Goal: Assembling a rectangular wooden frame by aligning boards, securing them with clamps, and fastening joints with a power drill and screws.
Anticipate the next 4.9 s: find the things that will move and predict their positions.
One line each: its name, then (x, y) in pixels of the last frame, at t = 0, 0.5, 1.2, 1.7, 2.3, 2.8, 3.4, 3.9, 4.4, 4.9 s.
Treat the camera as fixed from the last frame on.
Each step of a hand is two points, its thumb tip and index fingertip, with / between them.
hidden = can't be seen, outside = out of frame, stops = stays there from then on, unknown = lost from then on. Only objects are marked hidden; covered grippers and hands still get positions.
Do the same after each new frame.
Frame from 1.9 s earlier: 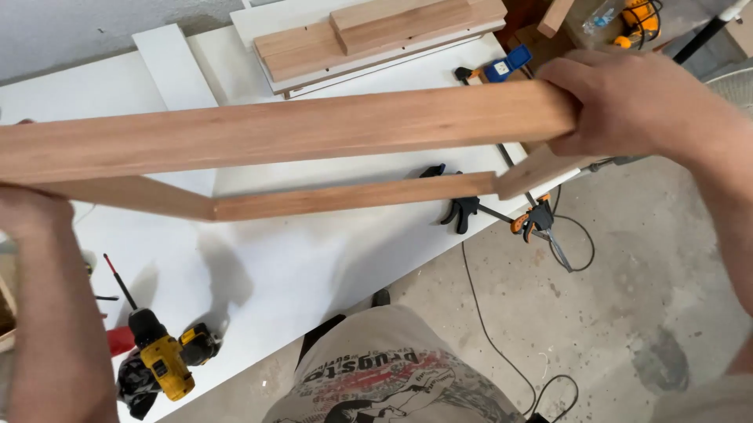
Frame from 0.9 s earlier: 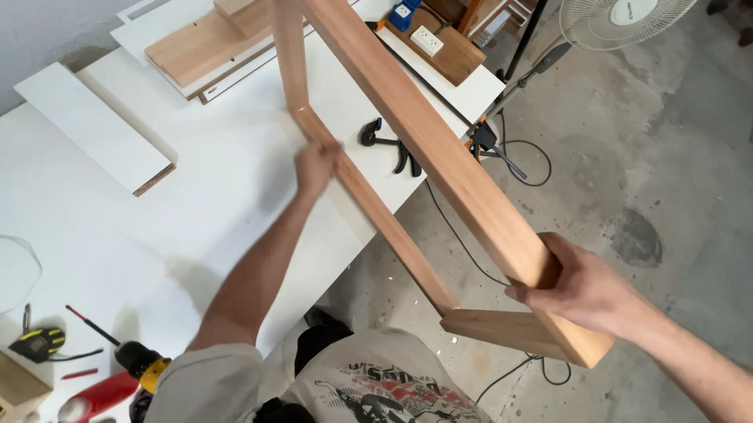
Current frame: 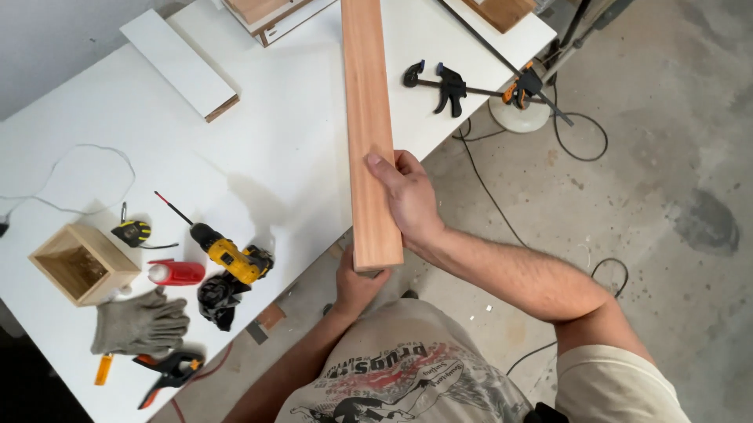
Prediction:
rectangular wooden frame: (368, 100) (334, 125) (338, 122) (343, 116) (332, 56) (328, 49) (342, 62) stops
long black and orange bar clamp: (494, 53) (494, 53) (494, 53) (494, 53) (485, 44) (486, 33) (536, 34) (506, 171) (406, 265) (357, 194)
left hand: (386, 266)/(355, 240) (344, 214)/(322, 191) (347, 213)/(321, 188) (345, 223)/(321, 210) (344, 227)/(313, 223) (310, 254)/(315, 265) (341, 262)/(335, 279) (424, 247)/(368, 167) (396, 255)/(390, 225) (316, 143)/(319, 124)
right hand: (369, 156)/(370, 165) (330, 94)/(344, 114) (357, 234)/(341, 210) (362, 219)/(345, 200) (510, 74)/(541, 81) (522, 65)/(533, 82) (563, 104)/(564, 127) (470, 247)/(454, 242) (441, 273)/(424, 269) (406, 240)/(403, 238)

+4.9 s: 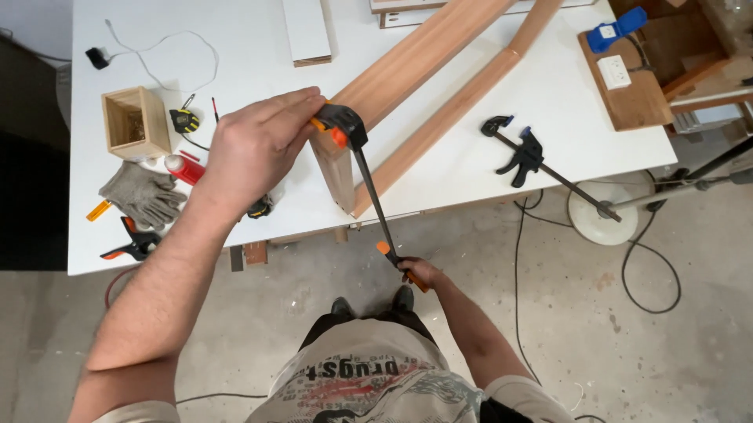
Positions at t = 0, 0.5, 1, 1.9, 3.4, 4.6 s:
rectangular wooden frame: (418, 61) (418, 61) (418, 61) (427, 95) (423, 101) (451, 89)
long black and orange bar clamp: (371, 194) (359, 172) (377, 182) (382, 187) (355, 173) (368, 181)
left hand: (312, 117)/(319, 101) (327, 137)/(328, 115) (331, 204)/(298, 170) (357, 208)/(334, 197) (353, 215)/(334, 199) (369, 223)/(347, 200)
right hand: (395, 262)/(397, 259) (375, 234)/(377, 229) (376, 238)/(380, 231) (367, 236)/(376, 231) (348, 214)/(358, 218) (352, 217)/(372, 225)

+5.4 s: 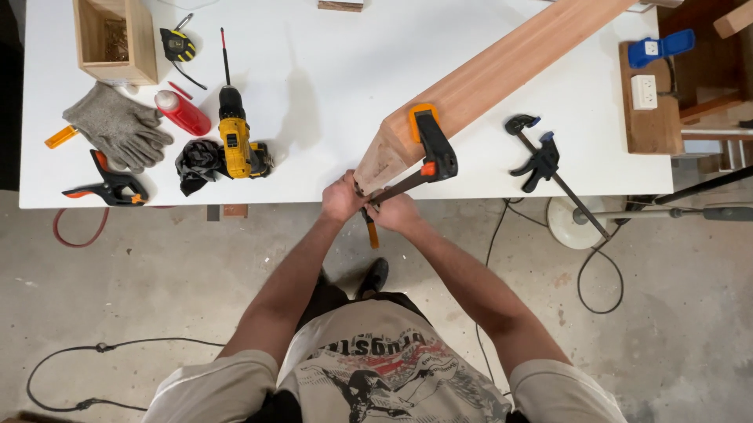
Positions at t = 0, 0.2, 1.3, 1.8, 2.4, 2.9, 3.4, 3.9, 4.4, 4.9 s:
rectangular wooden frame: (494, 73) (478, 77) (469, 84) (454, 94) (468, 86) (462, 96) (473, 84) stops
long black and orange bar clamp: (409, 182) (400, 181) (406, 185) (397, 192) (385, 193) (398, 195) (397, 192) (400, 192) (397, 189) (397, 186)
right hand: (366, 201)/(380, 208) (368, 206)/(376, 209) (378, 216)/(388, 225) stops

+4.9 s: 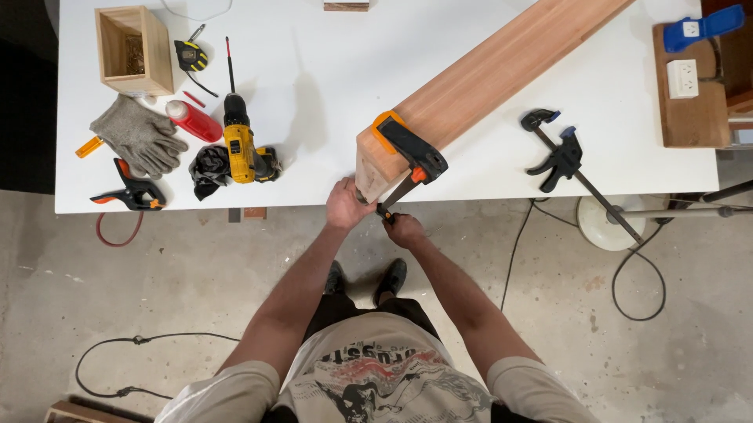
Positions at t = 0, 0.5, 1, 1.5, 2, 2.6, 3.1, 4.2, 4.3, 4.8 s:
rectangular wooden frame: (485, 76) (488, 73) (489, 74) (486, 77) (482, 77) (485, 76) (495, 88) (448, 138) (446, 133) (450, 140)
long black and orange bar clamp: (406, 186) (408, 186) (407, 186) (406, 185) (405, 185) (407, 186) (420, 188) (424, 194) (424, 190) (429, 199)
left hand: (378, 204)/(357, 187) (379, 204)/(357, 186) (378, 204)/(357, 187) (378, 203)/(357, 187) (378, 205)/(356, 187) (377, 205)/(357, 187) (377, 204)/(359, 187) (348, 187)/(355, 184) stops
right hand: (383, 220)/(394, 226) (385, 220)/(395, 228) (385, 220)/(397, 227) (383, 221)/(396, 227) (386, 221)/(396, 226) (385, 222)/(395, 227) (404, 193)/(401, 188) (356, 205)/(370, 194) (356, 206)/(367, 194) (358, 206)/(368, 202)

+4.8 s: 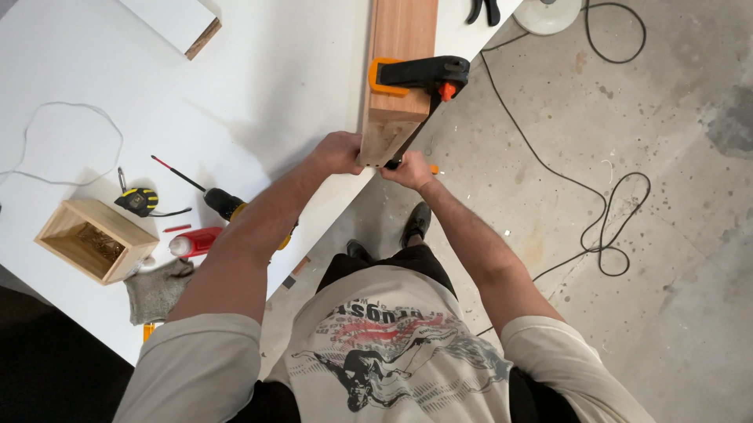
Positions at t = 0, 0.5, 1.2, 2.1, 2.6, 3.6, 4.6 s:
rectangular wooden frame: (401, 47) (407, 53) (399, 49) (392, 44) (391, 72) outside (408, 83)
left hand: (361, 167)/(361, 158) (365, 167)/(359, 159) (364, 167)/(358, 158) (362, 167)/(353, 162) (360, 164)/(357, 157) (385, 159)/(359, 148) (380, 254)/(363, 246)
right hand: (382, 171)/(385, 162) (382, 171)/(385, 157) (384, 168)/(383, 154) (381, 171)/(385, 156) (385, 176)/(383, 150) (401, 136)/(395, 131) (442, 130)/(433, 125)

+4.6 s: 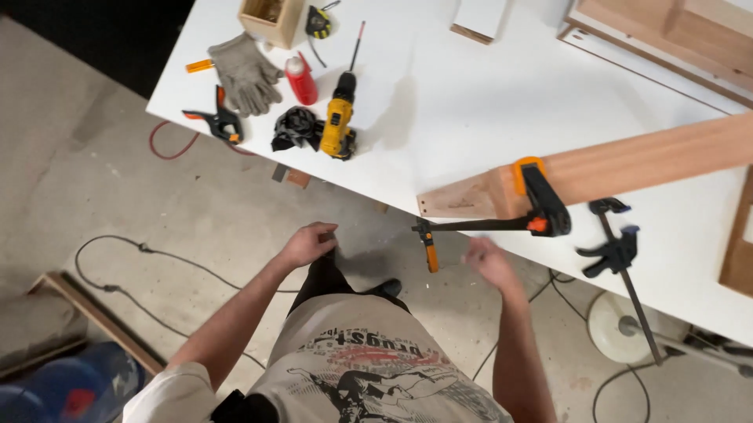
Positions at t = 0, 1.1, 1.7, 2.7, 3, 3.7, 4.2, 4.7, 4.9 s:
rectangular wooden frame: (612, 167) (612, 167) (612, 167) (531, 183) (531, 201) (516, 208) (506, 207) (516, 204) (518, 201)
long black and orange bar clamp: (485, 224) (485, 224) (485, 224) (485, 224) (485, 224) (484, 249) (464, 250) (479, 247) (478, 244)
left hand: (334, 242)/(335, 225) (290, 129)/(293, 128) (273, 162)/(284, 156) (421, 190)/(450, 191) (413, 197)/(438, 198) (408, 199)/(441, 202) (408, 199)/(442, 205) (415, 190)/(448, 203) (426, 194)/(444, 198)
right hand: (467, 259)/(468, 249) (306, 141)/(308, 137) (331, 228)/(329, 228) (446, 212)/(446, 214) (440, 226)/(439, 229) (416, 215)/(429, 214) (419, 209)/(438, 210) (417, 214)/(426, 214) (418, 218)/(428, 213)

